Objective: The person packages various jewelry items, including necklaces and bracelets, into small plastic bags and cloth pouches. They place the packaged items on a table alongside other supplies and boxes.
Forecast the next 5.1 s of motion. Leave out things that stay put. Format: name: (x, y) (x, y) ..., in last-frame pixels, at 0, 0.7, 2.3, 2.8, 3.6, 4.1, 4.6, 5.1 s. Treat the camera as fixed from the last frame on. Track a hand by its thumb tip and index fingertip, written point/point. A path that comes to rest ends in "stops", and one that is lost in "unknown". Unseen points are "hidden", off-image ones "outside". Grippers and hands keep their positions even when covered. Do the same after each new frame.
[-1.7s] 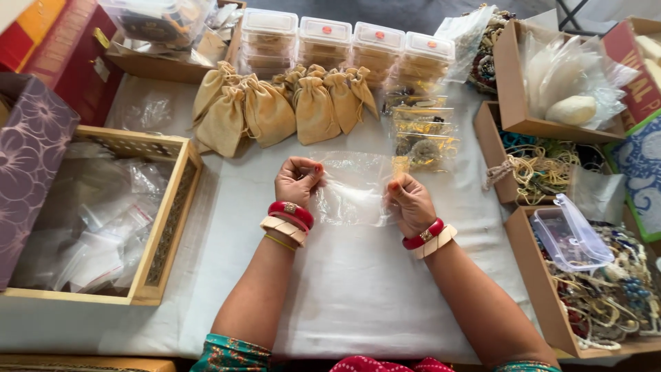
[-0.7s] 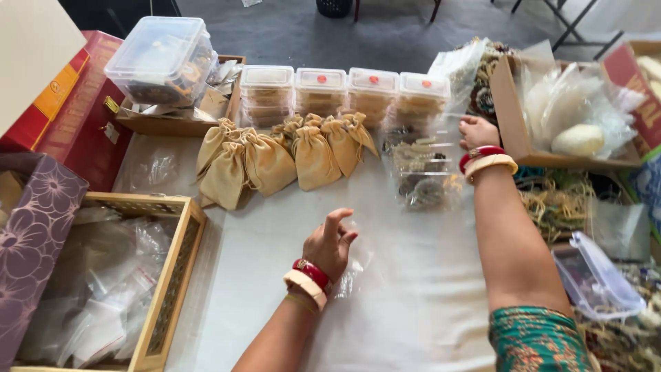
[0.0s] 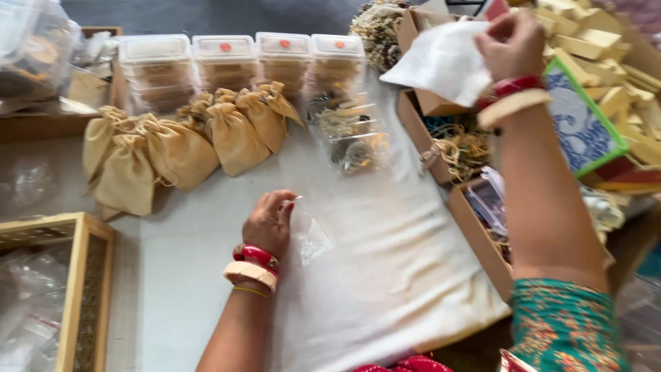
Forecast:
clear plastic bag: (308, 232) (307, 275) (283, 266) (308, 301) (420, 251) (388, 239) (361, 263) (387, 242)
left hand: (289, 202)/(292, 195) (289, 205)/(288, 199) (290, 210)/(283, 201) (296, 212)/(295, 207) (295, 222)/(283, 192) (286, 208)/(251, 197) (246, 221)/(247, 185) (317, 236)/(281, 178)
right hand: (484, 33)/(496, 28) (507, 168)/(539, 158) (588, 253)/(591, 242) (318, 248)/(304, 230) (311, 214)/(316, 209) (313, 237)/(315, 233) (296, 254)/(280, 238) (297, 242)/(280, 212)

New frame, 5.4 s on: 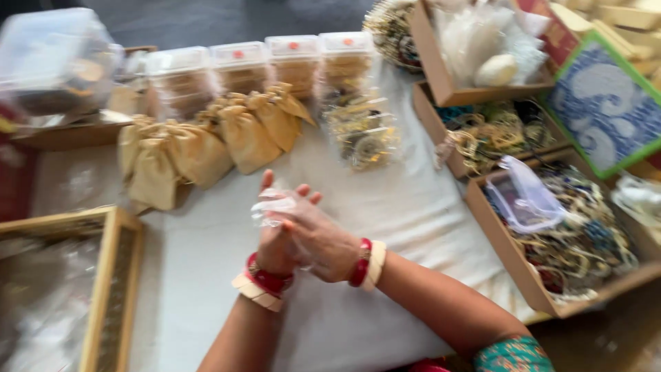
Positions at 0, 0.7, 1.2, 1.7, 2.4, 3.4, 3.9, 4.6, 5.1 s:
clear plastic bag: (287, 222) (215, 218) (193, 213) (155, 196) (113, 182) stops
pale pink bead necklace: (444, 152) (445, 154) (446, 155) (400, 171) (339, 232) (313, 232) (310, 222) (321, 216) (326, 224)
rose-gold bead necklace: hidden hidden hidden hidden (363, 220) (382, 185) stops
left hand: (283, 223)/(274, 174) (222, 195)/(217, 178) (218, 189)/(185, 182) (260, 213)/(209, 169) (321, 212)/(323, 210) (305, 211)/(315, 205) (299, 206)/(295, 189) (298, 214)/(305, 181) (312, 215)/(313, 178)
right hand: (295, 256)/(271, 216) (429, 152)/(421, 138) (456, 148)/(453, 144) (414, 157)/(420, 150) (357, 200)/(344, 185) (324, 223)/(311, 205) (318, 221)/(323, 222) (325, 195)/(325, 194) (329, 201)/(334, 199)

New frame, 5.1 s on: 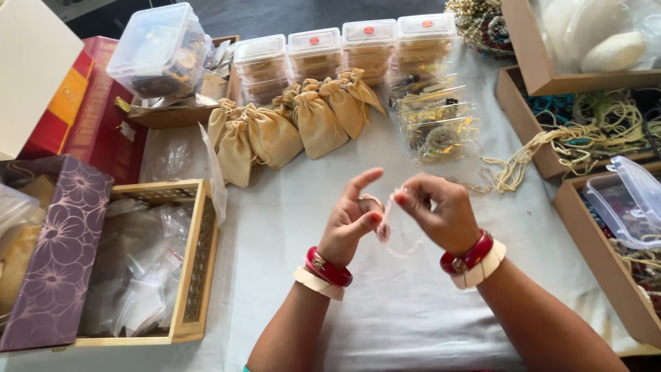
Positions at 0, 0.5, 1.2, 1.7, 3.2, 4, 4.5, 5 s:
pale pink bead necklace: (390, 222) (366, 208) (376, 210) (361, 201) (363, 220) (370, 208) (374, 200) (373, 216)
left hand: (377, 212)/(380, 174) (373, 202)/(358, 168) (393, 220)/(373, 174) (382, 207)/(352, 165) (360, 208)/(338, 185) (368, 219)/(361, 176) (367, 203)/(363, 189) (366, 205)/(364, 202)
right hand: (395, 200)/(401, 198) (374, 216)/(381, 212) (389, 205)/(394, 196) (382, 214)/(381, 204) (373, 213)/(360, 205) (372, 204)/(361, 201) (383, 202)/(377, 186) (391, 203)/(379, 168)

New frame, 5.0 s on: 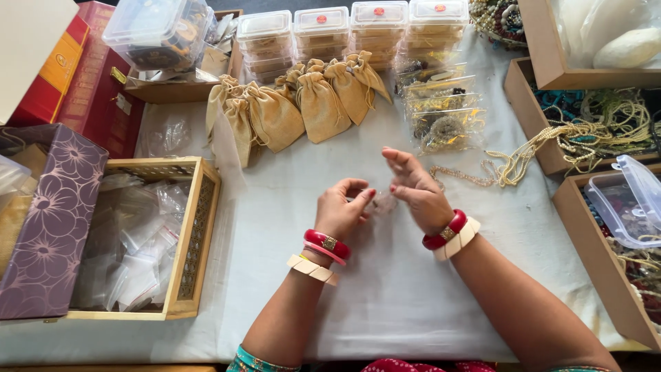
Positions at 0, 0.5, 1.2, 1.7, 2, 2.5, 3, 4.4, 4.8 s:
rose-gold bead necklace: (460, 175) (460, 175) (460, 175) (460, 175) (426, 177) (353, 209) (343, 194) (374, 206) (347, 177)
left hand: (370, 190)/(368, 188) (369, 203)/(367, 195) (336, 167)/(336, 158) (313, 171)/(298, 157) (363, 185)/(361, 179) (382, 196)/(395, 199) (353, 176)/(367, 171) (368, 183)/(376, 198) (324, 162)/(351, 153)
right hand: (398, 190)/(387, 153) (396, 201)/(390, 195) (394, 202)/(389, 196) (473, 151)/(471, 146) (460, 178)/(465, 171) (407, 187)/(404, 188) (380, 210)/(381, 208) (388, 184)/(388, 184) (374, 209)/(376, 204)

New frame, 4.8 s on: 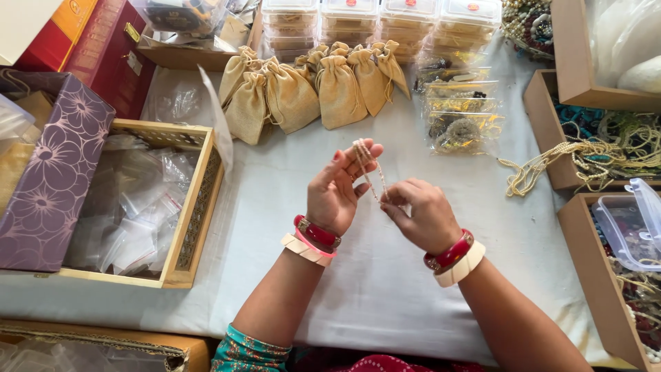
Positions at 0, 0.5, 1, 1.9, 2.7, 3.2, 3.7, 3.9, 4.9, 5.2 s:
rose-gold bead necklace: (369, 170) (392, 191) (390, 194) (451, 187) stops
cream pearl strand: (534, 168) (534, 168) (534, 168) (534, 168) (519, 179) (489, 165) (420, 197) (380, 182) (390, 213) (415, 192)
cream pearl strand: hidden hidden hidden hidden hidden hidden (527, 157) (518, 172) (504, 181) (504, 181)
left hand: (339, 152)/(368, 145) (389, 189)/(392, 189) (397, 197)/(394, 197) (387, 193)/(380, 176) (384, 190)/(380, 176) (386, 187)/(388, 174) (377, 179)/(396, 180) (299, 149)/(314, 151) (354, 166)/(365, 162) (393, 212)/(402, 208)
right hand: (384, 207)/(386, 201) (404, 192)/(404, 187) (403, 196)/(398, 197) (474, 185)/(465, 169) (533, 166)/(535, 154) (498, 166)/(501, 161) (395, 204)/(396, 191) (422, 196)/(429, 193) (401, 216)/(384, 229) (432, 165)/(423, 169)

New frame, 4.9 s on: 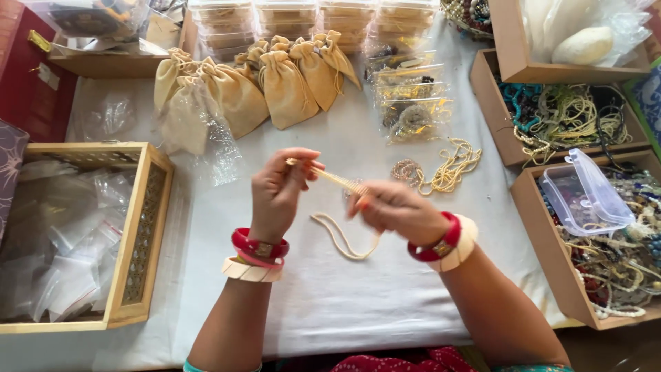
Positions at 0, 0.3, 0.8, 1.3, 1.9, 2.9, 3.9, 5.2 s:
cream pearl strand: (346, 212) (370, 187) (342, 189) (336, 185) (353, 182) (358, 192) (368, 162) (368, 162)
left hand: (309, 166)/(319, 161) (354, 208)/(362, 203) (337, 173)/(343, 162) (327, 175)/(343, 172) (339, 183)/(355, 185) (353, 182)/(354, 191) (334, 174)/(329, 170) (368, 195)/(375, 187)
right hand: (361, 212)/(346, 227) (386, 157)/(378, 162) (345, 206)/(353, 203) (348, 187)/(346, 192) (366, 178)/(363, 190) (357, 194)/(358, 183) (402, 149)/(399, 138) (371, 199)/(372, 193)

